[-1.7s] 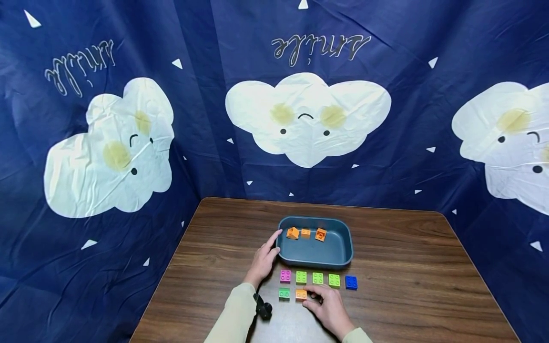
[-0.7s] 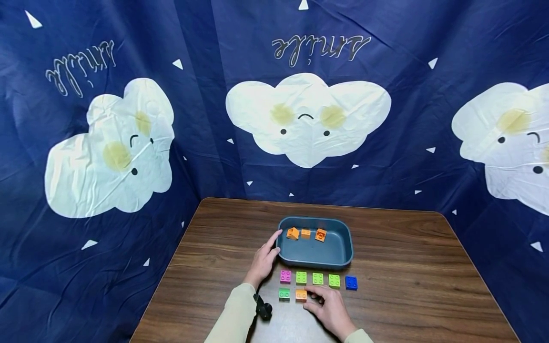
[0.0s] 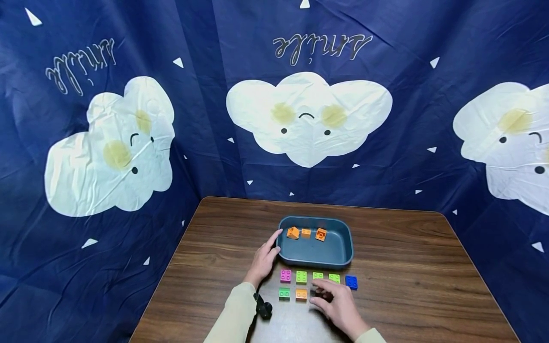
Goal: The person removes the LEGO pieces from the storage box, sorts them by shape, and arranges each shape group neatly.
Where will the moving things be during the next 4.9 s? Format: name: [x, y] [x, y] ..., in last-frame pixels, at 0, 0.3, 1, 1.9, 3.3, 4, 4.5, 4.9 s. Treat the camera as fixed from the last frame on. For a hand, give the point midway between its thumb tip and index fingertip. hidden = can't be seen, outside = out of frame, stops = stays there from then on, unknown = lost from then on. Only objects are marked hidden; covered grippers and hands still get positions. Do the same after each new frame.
right hand: [304, 292] [312, 271] [313, 232] [313, 236] [311, 242] [310, 239] stops

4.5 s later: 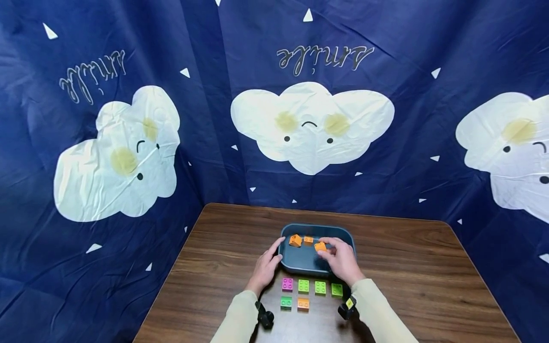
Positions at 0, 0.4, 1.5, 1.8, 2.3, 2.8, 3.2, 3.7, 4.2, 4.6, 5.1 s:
orange square LEGO brick: [321, 248] [322, 247] [328, 287] [326, 300] [322, 306] stops
right hand: [312, 247] [316, 245] [323, 288] [321, 301] [316, 309] stops

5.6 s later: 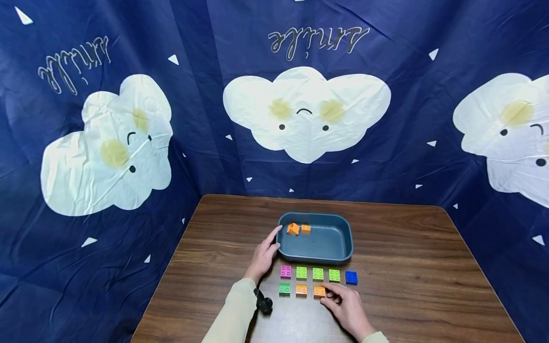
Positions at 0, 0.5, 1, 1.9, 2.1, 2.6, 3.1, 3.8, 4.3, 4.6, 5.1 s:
right hand: [314, 294] [314, 294] [314, 295] [315, 295] [316, 296] [318, 297] [321, 274] [314, 236] [303, 232] [302, 232] [298, 234]

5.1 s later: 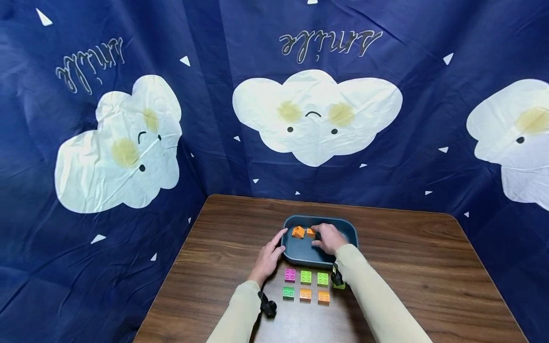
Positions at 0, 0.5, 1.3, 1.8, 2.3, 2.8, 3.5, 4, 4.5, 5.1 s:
orange square LEGO brick: [311, 232] [312, 240] [316, 241] [319, 238] [321, 243] [327, 251] [339, 282] [342, 296] stops
right hand: [304, 237] [304, 243] [307, 241] [310, 239] [314, 243] [321, 253] [334, 284] [337, 298] stops

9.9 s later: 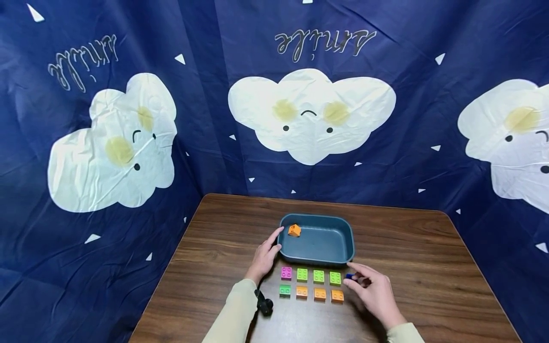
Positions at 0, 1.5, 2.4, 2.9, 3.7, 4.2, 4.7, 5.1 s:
orange square LEGO brick: [294, 231] [294, 231] [293, 233] [292, 239] [302, 239] [310, 241] [328, 242] [339, 260]
right hand: [339, 275] [291, 232] [283, 234] [282, 240] [291, 241] [299, 243] [319, 243] [333, 259]

